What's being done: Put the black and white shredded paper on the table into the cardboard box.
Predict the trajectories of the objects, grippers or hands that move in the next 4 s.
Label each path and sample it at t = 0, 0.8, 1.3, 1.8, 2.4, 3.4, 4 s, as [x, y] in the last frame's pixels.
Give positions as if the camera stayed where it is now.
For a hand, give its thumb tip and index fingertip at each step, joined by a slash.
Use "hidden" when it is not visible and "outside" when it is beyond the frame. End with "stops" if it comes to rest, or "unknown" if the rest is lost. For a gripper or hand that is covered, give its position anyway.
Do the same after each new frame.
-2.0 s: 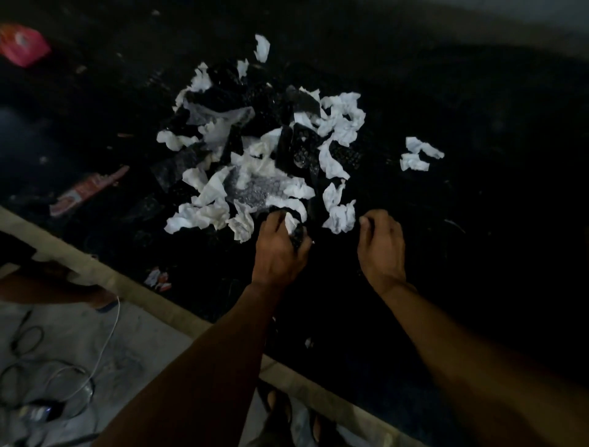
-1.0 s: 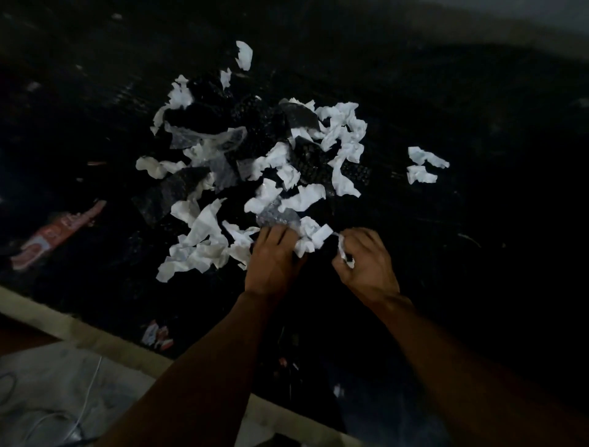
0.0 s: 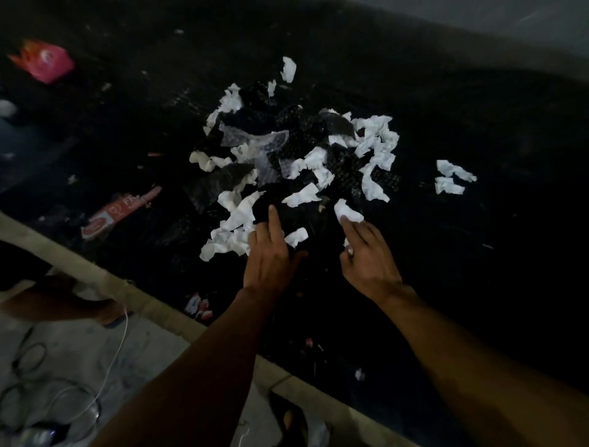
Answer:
handful of black and white shredded paper: [294, 240] [294, 248] [326, 170] outside hidden outside outside
handful of white shredded paper: [350, 235] [351, 245] [416, 201] outside hidden outside outside
left hand: [305, 256]/[272, 215] [293, 253]/[285, 247] [347, 187]/[335, 167] outside outside outside outside
right hand: [347, 248]/[347, 218] [345, 244]/[337, 236] [378, 203]/[399, 171] outside outside outside outside

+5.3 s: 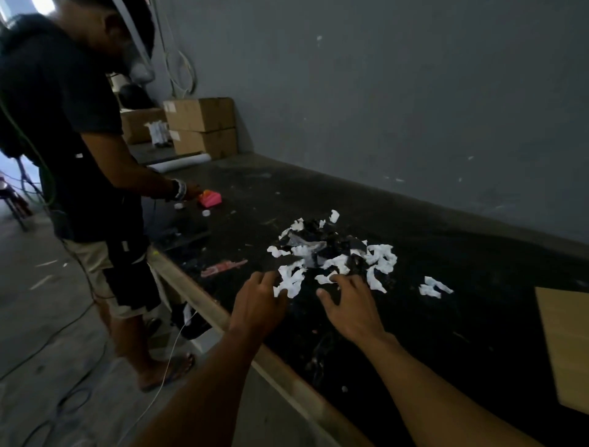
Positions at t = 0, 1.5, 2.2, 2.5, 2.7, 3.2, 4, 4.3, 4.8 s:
handful of shredded paper and clear bubble wrap: [291, 278] [280, 282] [302, 266] [300, 269] [301, 270] [291, 270] [293, 275] [294, 278] [298, 274]
handful of white shredded paper: hidden [289, 282] [324, 270] [321, 276] [321, 274] [314, 282] [321, 287] [320, 287] [333, 284]
left hand: [287, 288]/[278, 269] [279, 283]/[278, 279] [305, 263]/[300, 267] [304, 268]/[304, 263] [303, 269]/[301, 263] [295, 266]/[291, 264] [297, 276]/[294, 273] [298, 276]/[293, 277] [305, 277]/[295, 278]
right hand: [318, 289]/[329, 276] [285, 281]/[292, 281] [320, 265]/[333, 257] [318, 276]/[324, 262] [317, 277]/[320, 266] [309, 282]/[316, 283] [315, 286]/[326, 284] [315, 287]/[322, 284] [322, 281]/[331, 284]

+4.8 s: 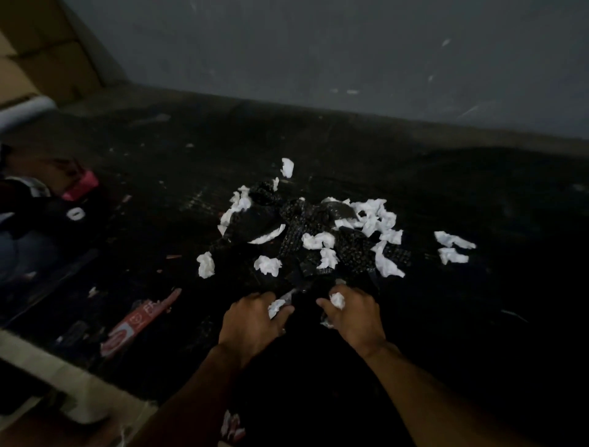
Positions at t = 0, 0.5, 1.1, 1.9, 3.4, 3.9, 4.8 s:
handful of shredded paper and clear bubble wrap: [277, 306] [319, 280] outside hidden outside stops
handful of white shredded paper: [336, 301] [452, 305] hidden hidden outside hidden hidden
left hand: [291, 306]/[272, 309] [324, 301]/[330, 291] outside unknown
right hand: [317, 301]/[330, 298] [407, 293]/[429, 260] unknown

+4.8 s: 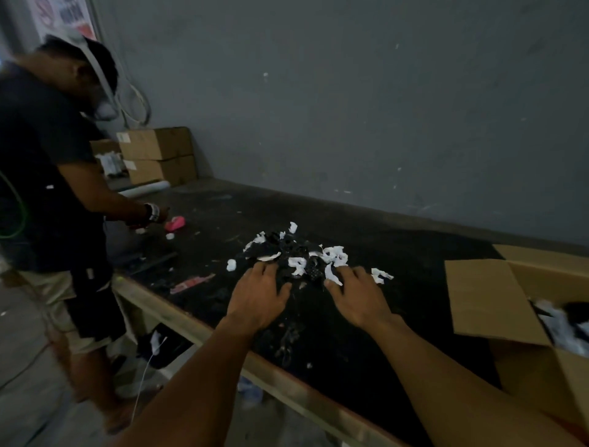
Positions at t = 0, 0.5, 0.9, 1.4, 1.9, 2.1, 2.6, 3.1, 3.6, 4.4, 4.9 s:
handful of black and white shredded paper: [339, 256] [339, 256] [339, 256] [342, 254] [345, 271] [350, 256] [321, 233] [305, 273] [307, 266] [322, 272] [322, 276]
handful of black bubble wrap and white paper: [380, 276] [380, 276] [380, 276] [373, 272] [374, 281] [376, 279] [356, 260] [332, 275] [331, 275] [351, 273] [340, 279]
left hand: [291, 281]/[276, 260] [319, 254]/[312, 243] [344, 256]/[341, 250] [358, 255]/[357, 241] [354, 263]/[351, 263] [358, 248]/[356, 254] [324, 221]/[324, 225] [309, 266]/[309, 268] [311, 257]/[313, 255] [328, 266]/[323, 268] [324, 270]/[321, 270]
right hand: [326, 280]/[337, 270] [337, 256]/[346, 253] [357, 261]/[365, 260] [370, 265]/[378, 261] [368, 274]/[372, 274] [370, 275]/[374, 270] [353, 255]/[353, 254] [312, 272]/[322, 271] [328, 273]/[327, 269] [338, 268]/[346, 268] [332, 277]/[341, 278]

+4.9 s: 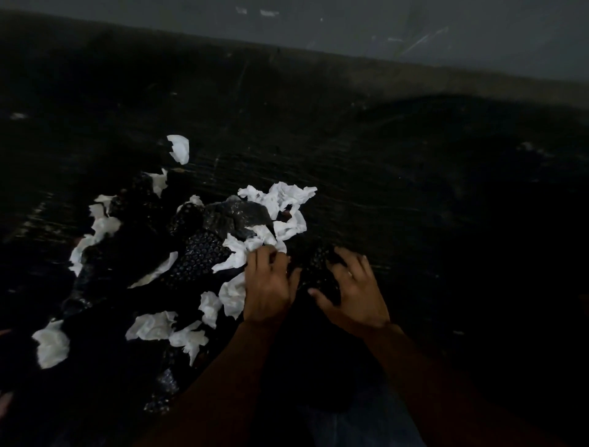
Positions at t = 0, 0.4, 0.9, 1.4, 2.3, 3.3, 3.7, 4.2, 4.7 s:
handful of black and white shredded paper: [287, 269] [296, 270] [296, 257] [475, 202] hidden outside outside hidden hidden
handful of black bubble wrap and white paper: [326, 269] [326, 274] [371, 255] [568, 201] outside outside outside outside hidden
left hand: [291, 264]/[282, 262] [299, 264]/[294, 269] [329, 257]/[307, 252] [565, 180]/[484, 146] unknown
right hand: [317, 288]/[329, 271] [334, 278]/[329, 268] [364, 264]/[370, 247] outside unknown

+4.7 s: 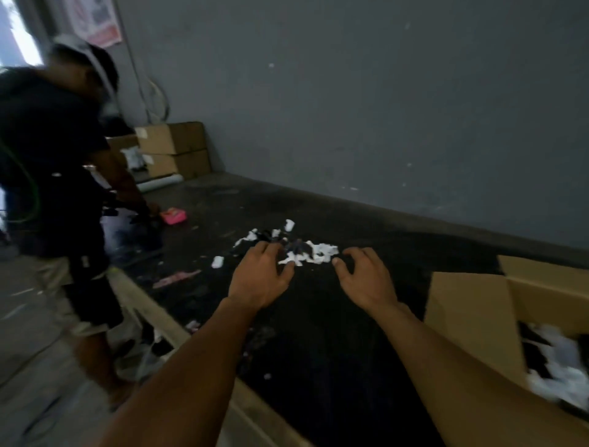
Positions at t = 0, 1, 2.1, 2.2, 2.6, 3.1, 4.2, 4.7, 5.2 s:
handful of black and white shredded paper: [217, 262] [217, 262] [226, 266] [225, 264] [233, 247] [258, 253] [257, 260] stops
handful of black bubble wrap and white paper: [257, 270] [257, 270] [264, 276] [262, 279] [275, 275] [290, 261] [290, 268] [286, 267] [286, 273]
left hand: [292, 262]/[280, 246] [220, 251]/[216, 242] [230, 264]/[230, 259] [227, 261]/[229, 256] [241, 247]/[241, 238] [264, 256]/[265, 247] [253, 260]/[257, 255] [261, 263]/[268, 256] [256, 260]/[262, 261]
right hand: [336, 259]/[344, 252] [252, 258]/[259, 254] [244, 272]/[252, 269] [248, 270]/[254, 271] [266, 266]/[267, 264] [277, 249]/[289, 243] [273, 266]/[279, 268] [278, 260]/[291, 246] [275, 265]/[283, 262]

